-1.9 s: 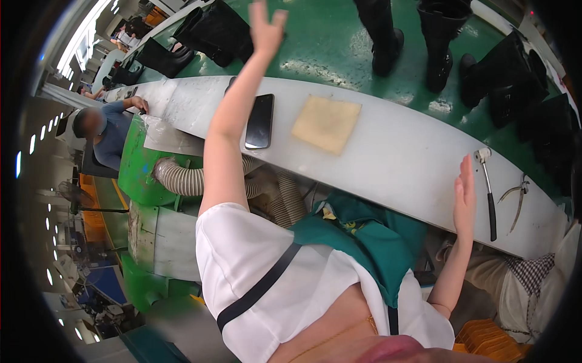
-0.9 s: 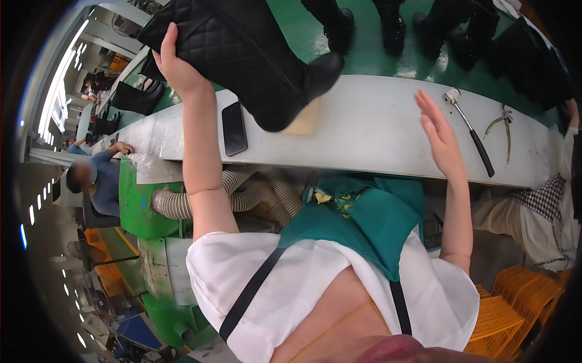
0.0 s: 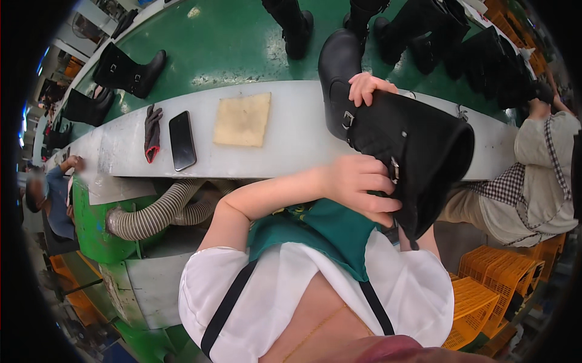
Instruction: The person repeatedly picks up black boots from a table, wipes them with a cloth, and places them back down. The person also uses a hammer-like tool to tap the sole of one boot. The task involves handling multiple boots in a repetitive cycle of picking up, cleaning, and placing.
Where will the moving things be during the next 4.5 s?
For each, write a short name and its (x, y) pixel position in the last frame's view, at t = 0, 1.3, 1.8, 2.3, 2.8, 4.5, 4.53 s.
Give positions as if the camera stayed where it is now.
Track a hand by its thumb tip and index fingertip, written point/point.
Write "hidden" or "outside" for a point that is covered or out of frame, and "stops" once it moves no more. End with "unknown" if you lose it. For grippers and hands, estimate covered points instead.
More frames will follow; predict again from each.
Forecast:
black quilted buckle boot: (396, 136) (417, 125) (337, 82) (257, 77) (220, 15) (270, 21) (270, 21)
black quilted buckle boot: (127, 73) (127, 73) (127, 73) (127, 73) (127, 73) (193, 81) (202, 80)
left hand: (387, 213)/(396, 205) (322, 114)/(338, 110) (311, 107)/(331, 108) (239, 85)/(255, 76) (231, 21)/(234, 23) (126, 40)/(150, 21) (137, 31)/(163, 13)
right hand: (379, 94)/(365, 103) (396, 70)/(386, 103) (354, 35)/(329, 44) (336, 76)/(333, 53) (368, 106)/(363, 86) (377, 123)/(365, 113) (373, 119)/(361, 108)

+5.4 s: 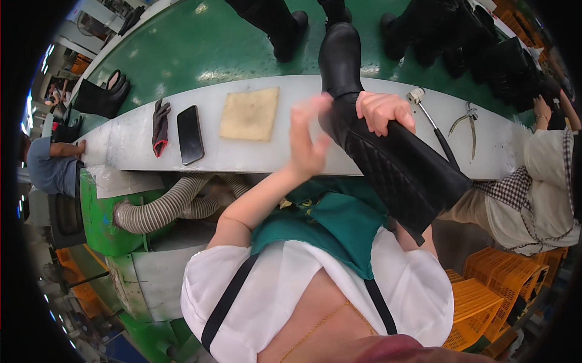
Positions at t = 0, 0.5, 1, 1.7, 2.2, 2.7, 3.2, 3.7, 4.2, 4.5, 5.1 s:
black quilted buckle boot: (387, 150) (381, 154) (354, 85) (296, 89) (209, 68) (253, 16) (302, 51) stops
left hand: (335, 142)/(329, 104) (312, 95)/(315, 79) (324, 95)/(360, 105) (321, 145)/(313, 118) (189, 79)/(198, 66) (253, 29)/(247, 25) (307, 119)/(309, 101) (317, 128)/(325, 117) (318, 129)/(327, 118) (319, 129)/(327, 118) (326, 136)/(327, 117)
right hand: (405, 110)/(386, 134) (406, 121)/(382, 140) (374, 30)/(350, 36) (334, 73)/(330, 70) (383, 110)/(383, 87) (379, 118)/(377, 97) (352, 123)/(341, 111) (358, 120)/(346, 111) (358, 120)/(348, 112) (357, 123)/(346, 112) (338, 135)/(336, 123)

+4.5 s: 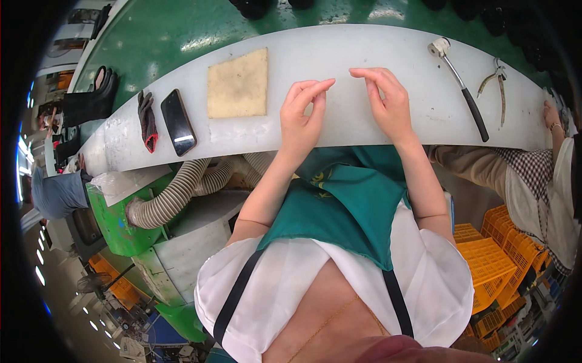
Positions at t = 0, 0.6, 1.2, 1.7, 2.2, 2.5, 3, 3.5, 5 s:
left hand: (323, 94)/(331, 81) (333, 102)/(332, 79) (333, 102)/(332, 79) (332, 102)/(331, 80) (333, 101)/(337, 89) (333, 102)/(338, 90) (333, 100)/(338, 89) stops
right hand: (370, 83)/(356, 71) (347, 99)/(343, 86) (347, 100)/(344, 92) stops

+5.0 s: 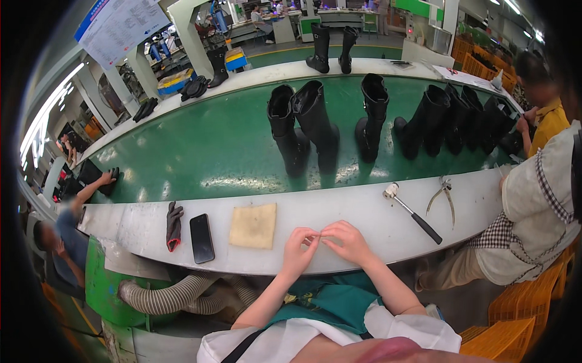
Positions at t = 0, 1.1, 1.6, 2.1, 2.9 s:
left hand: (318, 239)/(318, 234) (313, 249)/(314, 235) (309, 248)/(314, 236) (313, 247)/(317, 236) (325, 248)/(328, 232)

